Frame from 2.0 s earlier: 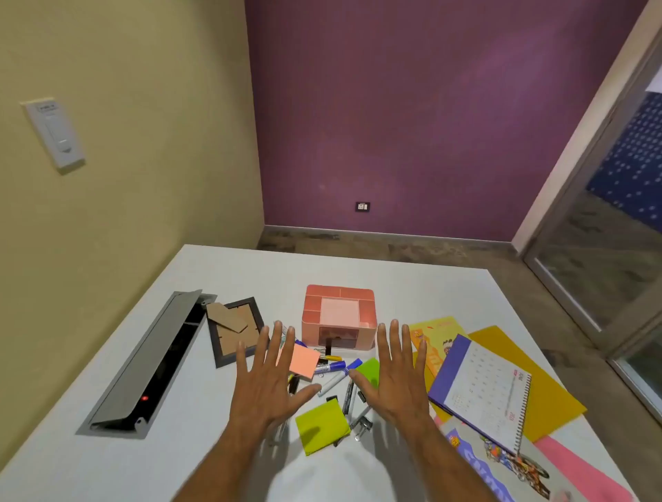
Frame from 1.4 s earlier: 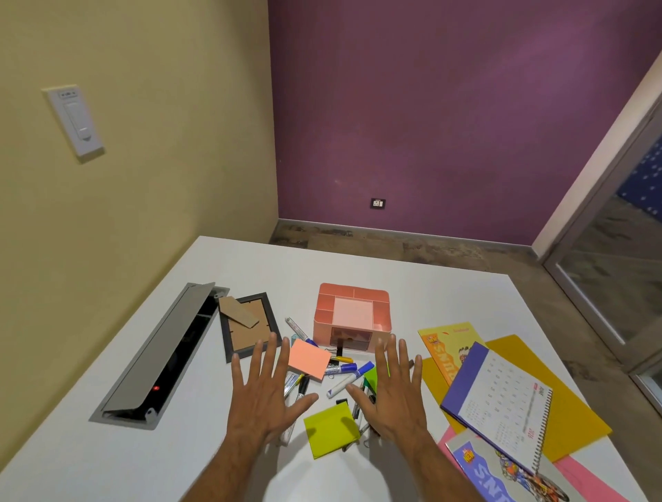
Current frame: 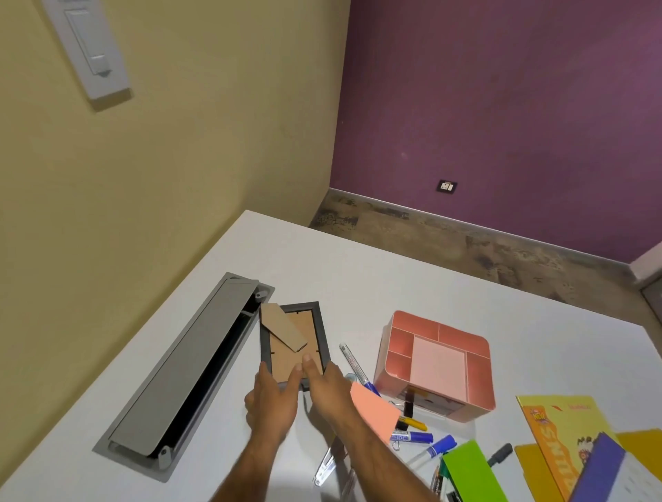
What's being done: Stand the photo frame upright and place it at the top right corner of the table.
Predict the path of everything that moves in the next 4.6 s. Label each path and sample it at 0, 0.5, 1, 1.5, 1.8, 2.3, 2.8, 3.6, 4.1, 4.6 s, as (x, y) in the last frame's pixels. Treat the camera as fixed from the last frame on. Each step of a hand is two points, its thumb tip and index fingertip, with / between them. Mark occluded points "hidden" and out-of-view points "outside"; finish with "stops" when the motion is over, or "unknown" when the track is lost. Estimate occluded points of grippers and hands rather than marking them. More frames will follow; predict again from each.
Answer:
black photo frame: (294, 345) (301, 337) (332, 377) (396, 424) (428, 437) (594, 450) outside outside stops
left hand: (300, 361)/(271, 363) (276, 374)/(274, 346) (320, 370)/(314, 357) (384, 385)/(379, 370) (425, 391)/(417, 365) (533, 390)/(520, 379) (613, 415)/(588, 370) (574, 404)/(543, 364) (576, 402)/(547, 361) (580, 401)/(550, 358)
right hand: (304, 351)/(322, 362) (329, 381)/(327, 357) (361, 366)/(370, 358) (428, 410)/(410, 408) (447, 439)/(437, 416) (644, 484)/(604, 442) outside outside outside outside

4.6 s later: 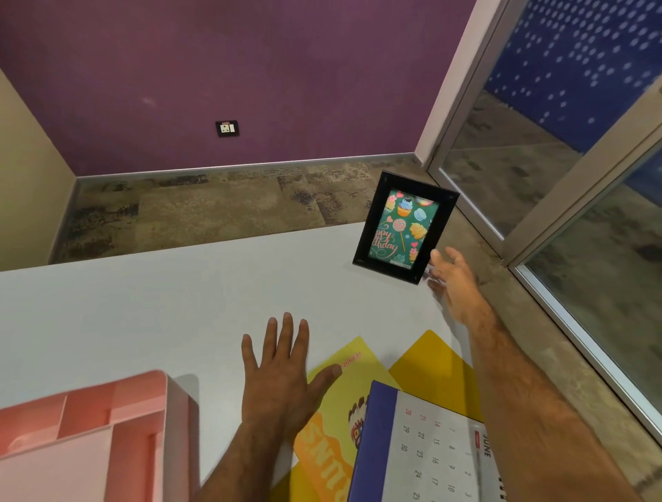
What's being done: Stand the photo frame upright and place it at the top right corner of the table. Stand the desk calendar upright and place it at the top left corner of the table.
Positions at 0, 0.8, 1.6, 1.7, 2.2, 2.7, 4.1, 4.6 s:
spiral desk calendar: (424, 450) (424, 450) outside outside outside outside outside outside
left hand: (334, 364)/(302, 318) (387, 484)/(352, 438) outside outside outside unknown
right hand: (431, 252)/(443, 248) (490, 465)/(523, 462) outside outside outside outside outside outside

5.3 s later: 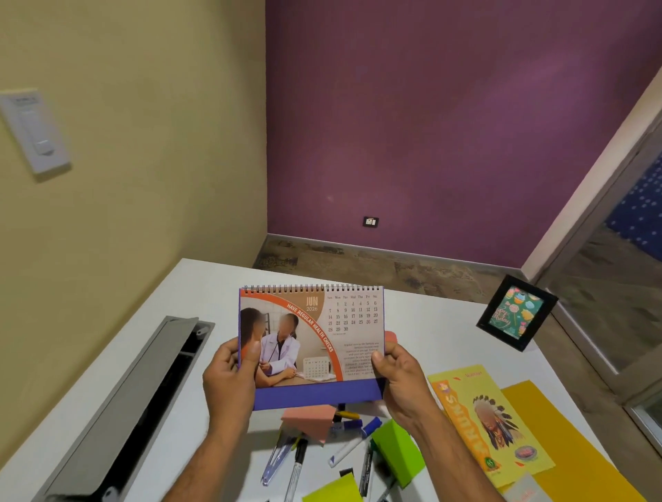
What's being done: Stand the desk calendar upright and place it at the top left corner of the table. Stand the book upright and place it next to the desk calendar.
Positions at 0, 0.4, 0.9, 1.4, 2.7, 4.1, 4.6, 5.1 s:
spiral desk calendar: (312, 346) (254, 307) (216, 265) (199, 266) (204, 273) stops
left hand: (253, 341)/(252, 341) (201, 310)/(197, 311) (176, 270)/(171, 263) (162, 273)/(155, 268) (187, 283)/(154, 267) (405, 404)/(379, 365) (494, 483)/(458, 433) outside
right hand: (370, 352)/(365, 349) (313, 300)/(312, 297) (266, 268)/(265, 260) (243, 269)/(244, 261) (239, 278)/(257, 254) (411, 404)/(446, 363) (496, 478)/(536, 440) outside

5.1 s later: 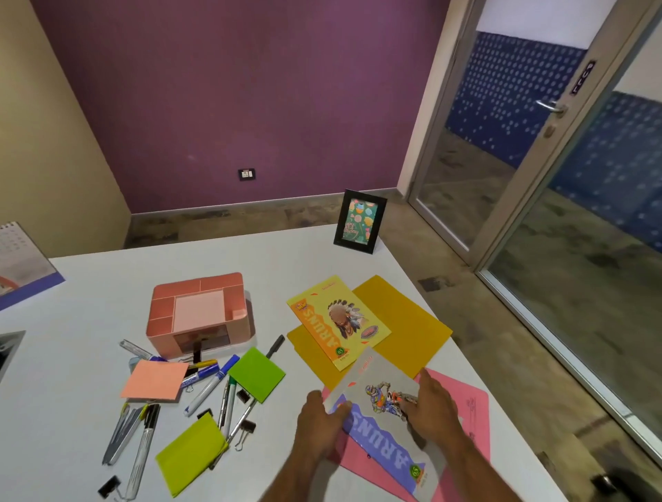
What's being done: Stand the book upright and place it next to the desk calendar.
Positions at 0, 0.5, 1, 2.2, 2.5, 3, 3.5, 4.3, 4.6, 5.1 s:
gray motorbike notebook: (385, 416) (391, 418) (353, 390) (239, 338) (242, 332) (201, 307) (255, 328) (305, 332) (280, 304) hidden
yellow headdress notebook: (338, 320) (338, 320) (338, 320) (338, 319) (340, 303) (256, 312) (282, 333) (325, 361) (305, 346) (141, 276)
left hand: (349, 402)/(326, 398) (366, 405)/(360, 422) (335, 388)/(325, 367) (231, 342)/(215, 326) (239, 333)/(230, 307) (263, 310)/(240, 294) (254, 345)/(245, 306) (275, 391)/(286, 368) (255, 374)/(259, 354) (77, 298)/(78, 282)
right hand: (399, 399)/(425, 369) (405, 414)/(429, 391) (369, 390)/(388, 381) (340, 360)/(338, 347) (349, 338)/(351, 328) (287, 359)/(283, 352) (310, 330)/(326, 302) (330, 376)/(341, 359) (328, 365)/(326, 345) (174, 296)/(175, 288)

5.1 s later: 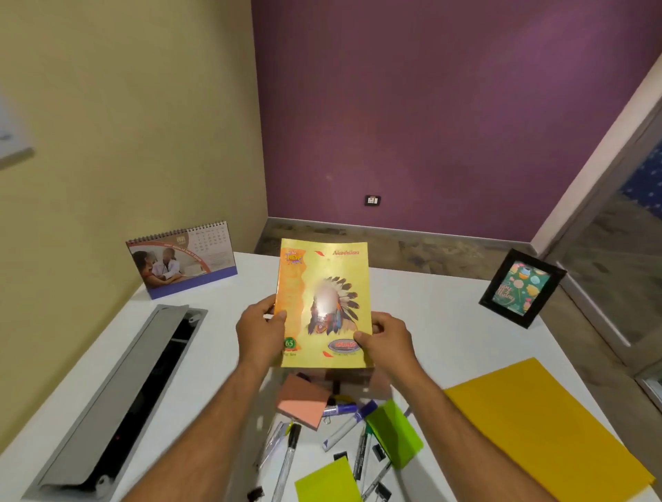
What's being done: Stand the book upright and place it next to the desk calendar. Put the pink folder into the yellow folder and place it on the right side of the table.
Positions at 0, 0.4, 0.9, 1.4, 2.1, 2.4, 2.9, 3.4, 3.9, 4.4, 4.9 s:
yellow headdress notebook: (325, 303) (265, 274) (263, 284) (260, 292) stops
yellow folder: (548, 435) (548, 435) (548, 435) (548, 435) (548, 435) (548, 435) (548, 435) (548, 435) (548, 435) (490, 429) (514, 379)
left hand: (276, 310)/(277, 295) (229, 273)/(228, 266) (237, 283)/(231, 277) (235, 294)/(227, 284) (261, 277)/(249, 266) (288, 271)/(275, 252) (378, 342)/(360, 301) (466, 441)/(436, 382) outside/(517, 488) outside outside/(543, 452)
right hand: (350, 332)/(351, 323) (288, 292)/(294, 292) (281, 298)/(289, 293) (279, 306)/(286, 303) (271, 275)/(288, 260) (294, 280)/(321, 259) (390, 352)/(425, 327) (498, 455)/(538, 440) outside outside (595, 485)/(610, 489)

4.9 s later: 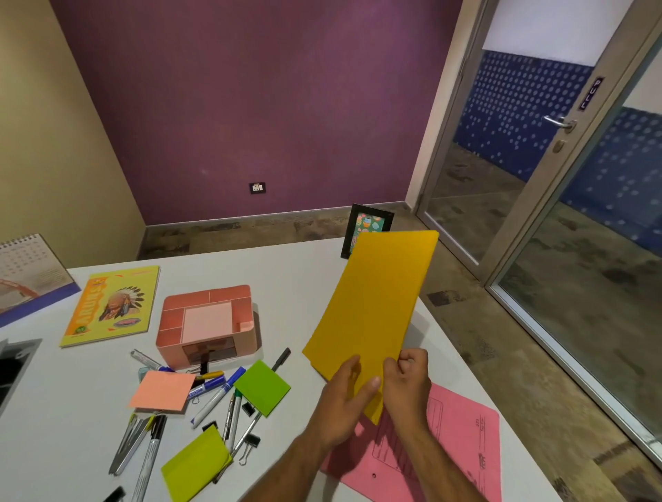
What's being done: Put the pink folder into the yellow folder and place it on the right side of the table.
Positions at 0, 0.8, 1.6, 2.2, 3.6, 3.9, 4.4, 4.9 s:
yellow folder: (374, 311) (290, 293) (291, 314) (303, 313) (298, 344) (294, 314) (272, 284) (262, 277)
pink folder: (440, 443) (440, 443) (389, 373) (327, 361) (365, 376) (355, 341) (323, 281) (308, 268)
left hand: (379, 378)/(358, 353) (281, 332)/(281, 333) (275, 342)/(275, 332) (325, 364)/(317, 351) (297, 421)/(299, 388) (297, 381)/(293, 356) (286, 299)/(274, 289) (275, 277)/(267, 273)
right hand: (390, 361)/(397, 360) (349, 498)/(361, 431) (390, 367)/(385, 370) (331, 357)/(313, 346) (396, 408)/(398, 388) (391, 375)/(398, 354) (364, 299)/(369, 278) (341, 279)/(348, 265)

